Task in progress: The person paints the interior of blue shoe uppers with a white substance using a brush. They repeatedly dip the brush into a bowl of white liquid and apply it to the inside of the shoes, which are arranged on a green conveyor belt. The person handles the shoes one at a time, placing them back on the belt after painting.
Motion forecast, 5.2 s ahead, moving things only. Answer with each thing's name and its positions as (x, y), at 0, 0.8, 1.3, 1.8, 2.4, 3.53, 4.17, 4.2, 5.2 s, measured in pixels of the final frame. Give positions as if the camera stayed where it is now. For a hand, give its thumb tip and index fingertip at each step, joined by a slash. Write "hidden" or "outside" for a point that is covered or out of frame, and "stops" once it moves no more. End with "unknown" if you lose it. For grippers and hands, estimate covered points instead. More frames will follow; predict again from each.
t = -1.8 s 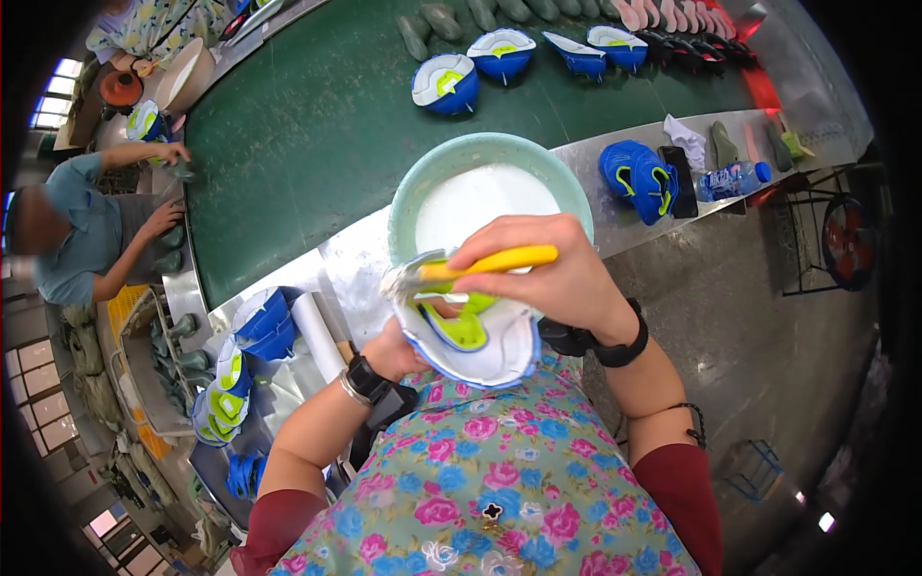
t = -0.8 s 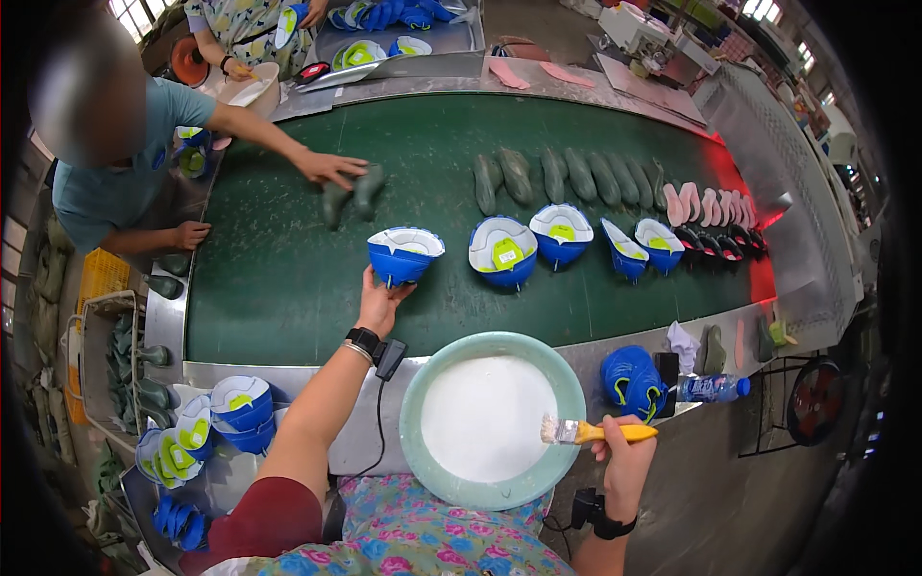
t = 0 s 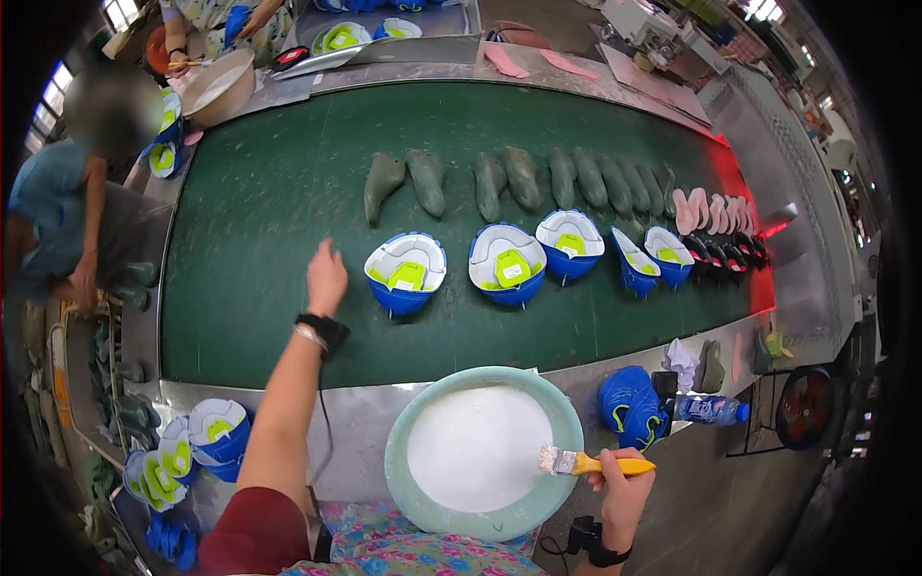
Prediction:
yellow-handled paintbrush: (594, 464) (586, 457) (586, 456) (592, 457) (594, 457) (586, 465) (592, 480) (595, 481) (558, 509)
blue shoe upper: (405, 274) (405, 274) (405, 274) (405, 274) (405, 274) (459, 258) (466, 262) stops
blue shoe upper: (217, 431) (217, 431) (217, 431) (217, 431) (217, 431) (217, 431) (217, 431) (217, 431) (198, 359)
blue shoe upper: (228, 462) hidden hidden hidden hidden hidden hidden hidden (231, 385)
dark green shoe last: (382, 184) (446, 172) (451, 177) (451, 177) (450, 171) (462, 185) stops
dark green shoe last: (426, 181) (479, 193) (481, 181) (489, 183) (497, 187) stops
left hand: (339, 250)/(328, 228) (466, 209)/(432, 183) (487, 220)/(492, 197) (480, 214)/(485, 178) (443, 199)/(431, 163) (430, 254)/(437, 256) (195, 382)/(202, 393) (186, 392)/(191, 403) (204, 388)/(197, 371)
right hand: (605, 454)/(604, 461) (596, 449)/(595, 454) (595, 446)/(596, 451) (602, 447)/(601, 454) (605, 450)/(603, 456) (596, 456)/(596, 462) (615, 474)/(606, 479) (616, 475)/(606, 481) (555, 480)/(537, 483)

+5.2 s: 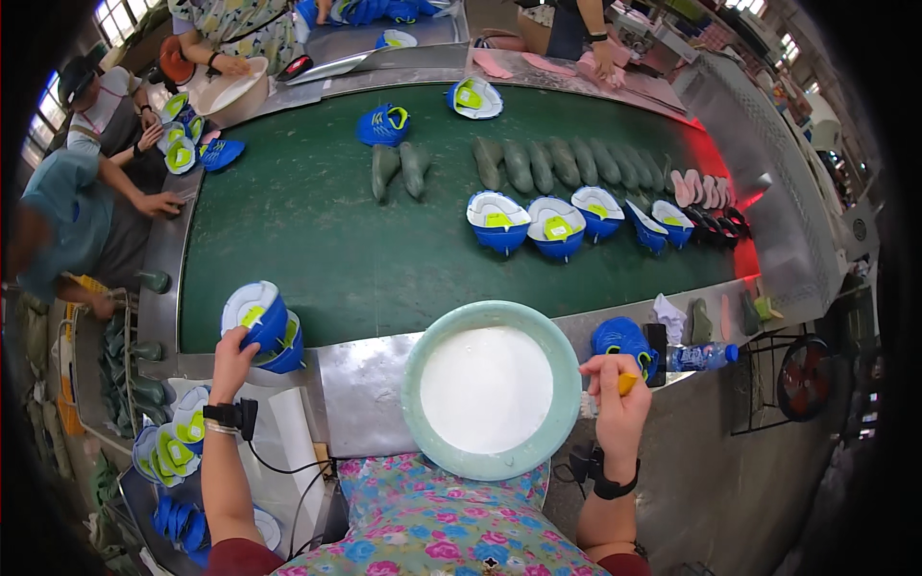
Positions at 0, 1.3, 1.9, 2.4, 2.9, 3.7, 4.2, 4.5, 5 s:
yellow-handled paintbrush: (611, 392) (455, 473) (544, 422) (507, 399) (518, 414) (517, 434) (583, 401) (589, 383) (594, 373)
blue shoe upper: (254, 317) (412, 416) (378, 528) (397, 446) (432, 423) (446, 436) (450, 302) (424, 215) (420, 230)
blue shoe upper: (281, 346) (370, 319) stops
left hand: (255, 348)/(247, 332) (402, 448)/(392, 398) (365, 536)/(379, 507) (372, 452)/(378, 432) (404, 421)/(407, 388) (425, 402)/(437, 414) (412, 299)/(422, 294) (403, 231)/(407, 212) (343, 218)/(338, 207)
right hand: (606, 365)/(591, 373) (431, 492)/(418, 461) (533, 409)/(537, 412) (500, 404)/(506, 393) (510, 410)/(518, 407) (516, 437)/(518, 427) (586, 398)/(588, 399) (594, 380)/(596, 381) (602, 370)/(604, 370)

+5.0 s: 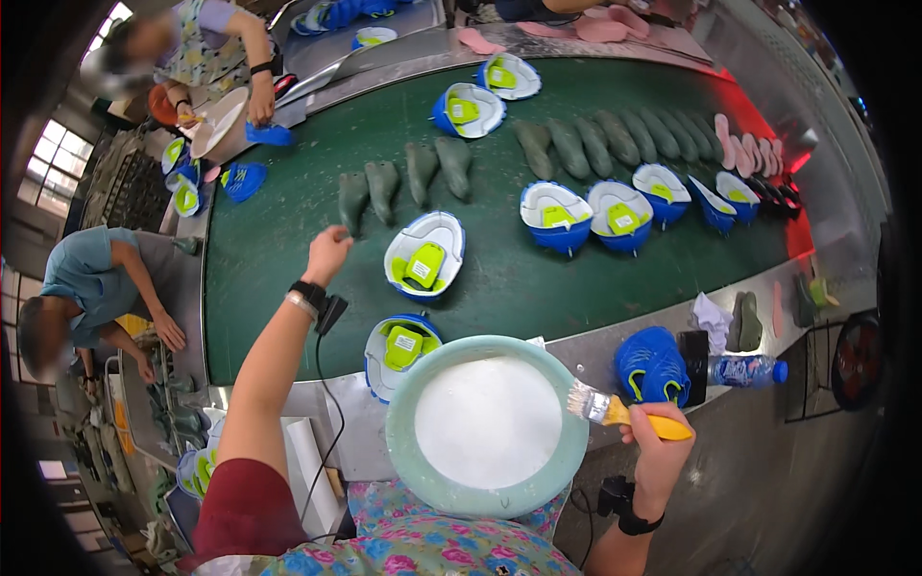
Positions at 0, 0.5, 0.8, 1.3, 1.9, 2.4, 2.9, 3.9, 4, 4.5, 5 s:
yellow-handled paintbrush: (625, 415) (618, 409) (617, 410) (624, 417) (638, 430) (632, 430) (617, 437) (596, 446) (597, 451) (535, 497) outside
blue shoe upper: (425, 256) (425, 256) (425, 256) (425, 256) (425, 256) (439, 241) (494, 231) stops
blue shoe upper: (399, 354) (399, 354) (399, 354) (399, 354) (399, 354) (399, 354) (399, 354) (399, 354) (388, 342) (317, 310) (418, 518)
dark green shoe last: (421, 171) (421, 171) (421, 171) (421, 171) (486, 148) (496, 159) stops
dark green shoe last: (454, 166) (454, 166) (454, 166) (454, 166) (516, 139) (519, 148) stops
dark green shoe last: (351, 200) (346, 188) (335, 193) (349, 175) (432, 170) stops
dark green shoe last: (382, 189) (379, 179) (370, 184) (360, 163) (465, 165) stops
left hand: (351, 241)/(346, 229) (384, 200)/(359, 205) (372, 208)/(352, 212) (351, 179)/(356, 188) (519, 151)/(501, 171) (415, 229)/(412, 225) (341, 280)/(344, 280) (373, 312)/(369, 310) (382, 325)/(388, 320) (290, 320)/(287, 292) (392, 511)/(357, 518)
right hand: (635, 412)/(637, 411) (629, 407)/(632, 409) (627, 409)/(630, 410) (631, 415)/(633, 414) (648, 427)/(649, 429) (643, 429)/(644, 429) (647, 434)/(636, 435) (621, 437)/(610, 440) (609, 441)/(597, 449) (498, 465)/(494, 452) outside/(441, 549)

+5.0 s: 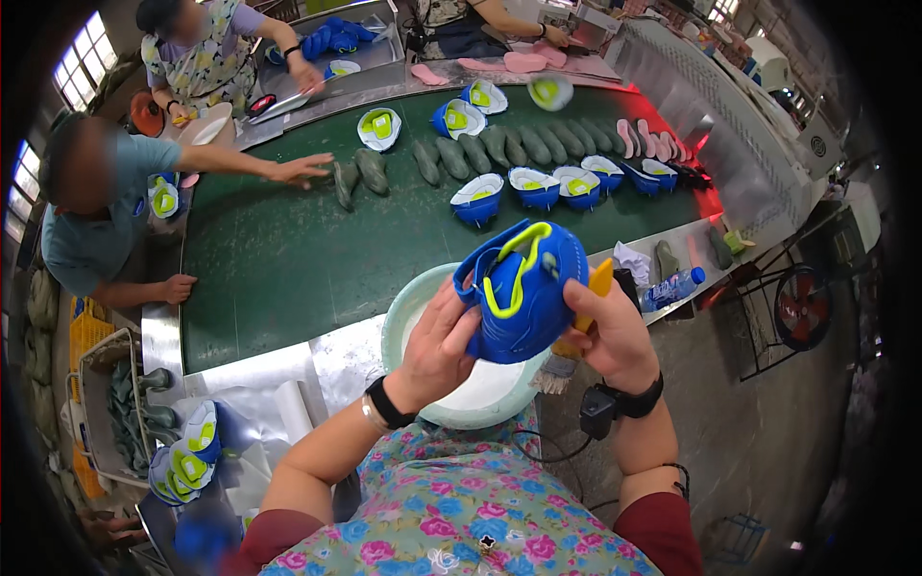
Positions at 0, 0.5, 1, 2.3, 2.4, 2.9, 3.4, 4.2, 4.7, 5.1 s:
yellow-handled paintbrush: (579, 325) (511, 365) (490, 352) (524, 329) (514, 330) (541, 351) (562, 324) (549, 312) (557, 326) (547, 316)
blue shoe upper: (521, 291) (424, 388) (422, 422) (424, 351) (425, 366) (453, 361) (447, 207) (470, 205) stops
dark green shoe last: (344, 183) (344, 183) (344, 183) (344, 183) (344, 183) (344, 183) (344, 183) (344, 183) (344, 183) (403, 152)
dark green shoe last: (372, 170) (372, 170) (372, 170) (372, 170) (372, 170) (372, 170) (372, 170) (372, 170) (372, 170) (425, 146)
dark green shoe last: hidden hidden hidden hidden hidden hidden (275, 168) (275, 168) (324, 159) (357, 155)
dark green shoe last: hidden hidden hidden hidden hidden hidden (293, 158) (293, 158) (344, 154) (377, 149)
left hand: (481, 338)/(484, 303) (420, 417)/(403, 352) (388, 447)/(397, 420) (390, 356)/(401, 344) (397, 361)/(417, 364) (413, 347)/(432, 345) (440, 234)/(435, 220) (305, 244)/(296, 232) (335, 208)/(313, 190) (383, 197)/(354, 179)
right hand: (562, 282)/(550, 280) (478, 378)/(475, 366) (488, 356)/(492, 348) (517, 327)/(523, 323) (510, 336)/(513, 327) (539, 348)/(548, 350) (565, 316)/(569, 321) (562, 298)/(562, 305) (567, 314)/(569, 320) (554, 305)/(557, 312)

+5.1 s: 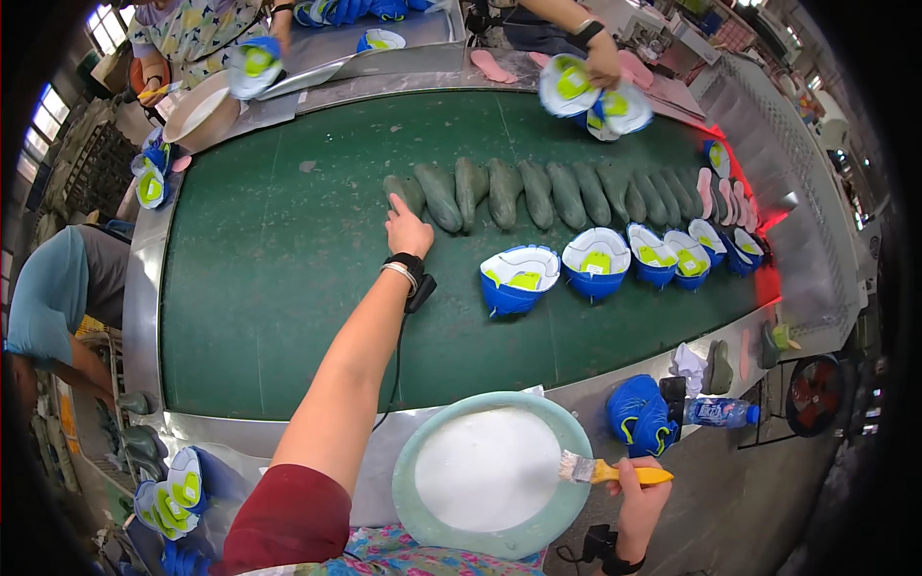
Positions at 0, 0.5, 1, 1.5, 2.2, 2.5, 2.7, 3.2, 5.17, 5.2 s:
yellow-handled paintbrush: (612, 472) (659, 471) (646, 519) outside outside outside (574, 517) (542, 503) (618, 491) (618, 490)
blue shoe upper: (184, 480) (193, 470) (200, 463) outside outside outside outside (451, 562) (496, 292) (498, 290)
dark green shoe last: (470, 192) (491, 195) (513, 198) (536, 202) stops
dark green shoe last: (504, 192) (525, 196) (547, 201) (568, 206) stops
dark green shoe last: (403, 196) (429, 201) (450, 206) (468, 210) stops
dark green shoe last: (438, 196) (463, 196) (485, 197) (502, 198) stops
left hand: (424, 227)/(389, 196) (242, 398)/(237, 382) (206, 479)/(196, 467) outside/(457, 542) outside/(447, 571) outside/(382, 544) outside/(405, 565) (408, 533)/(417, 507) (464, 288)/(466, 269) (470, 288)/(471, 268)
right hand: (624, 463)/(624, 468) (691, 465)/(675, 469) (677, 500)/(655, 506) outside outside outside (570, 510)/(575, 500) (536, 512)/(543, 499) (625, 487)/(627, 489) (625, 485)/(627, 487)

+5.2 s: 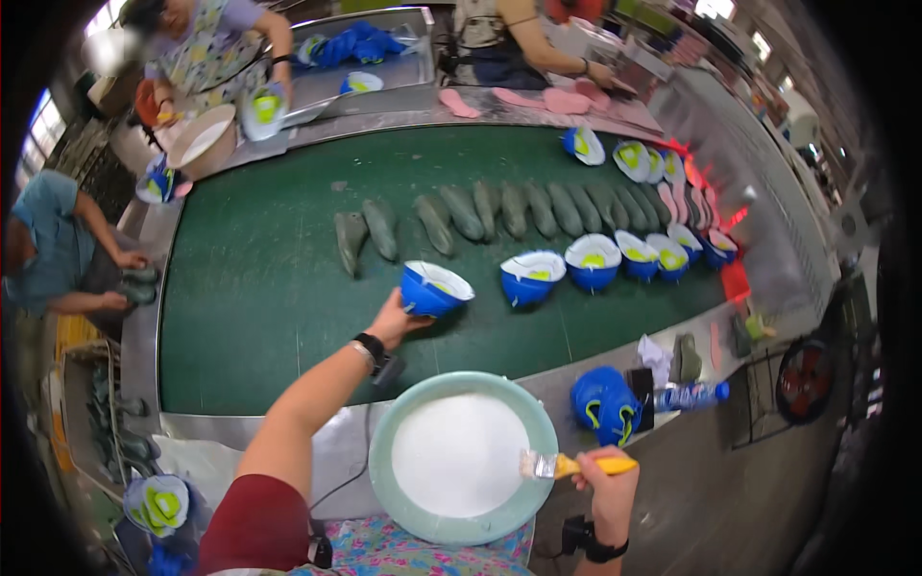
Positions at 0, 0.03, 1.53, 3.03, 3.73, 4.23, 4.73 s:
yellow-handled paintbrush: (576, 465) (576, 464) (599, 432) hidden (631, 458) (645, 453) (601, 451)
blue shoe upper: (435, 289) (438, 291) (552, 299) stops
stack of blue shoe uppers: (156, 503) (156, 503) (156, 503) (199, 508) (227, 498) (317, 417) (328, 399)
left hand: (417, 300)/(419, 285) (424, 301)/(425, 286) (367, 249)/(341, 243) (198, 521)/(160, 478) (209, 501)/(185, 477) (295, 414)/(271, 396) (335, 374)/(310, 362)
right hand: (581, 459)/(585, 462) (582, 458)/(586, 461) (609, 396)/(597, 417) (586, 353)/(585, 378) (636, 419)/(625, 442) (639, 424)/(629, 442) (573, 446)/(576, 451)

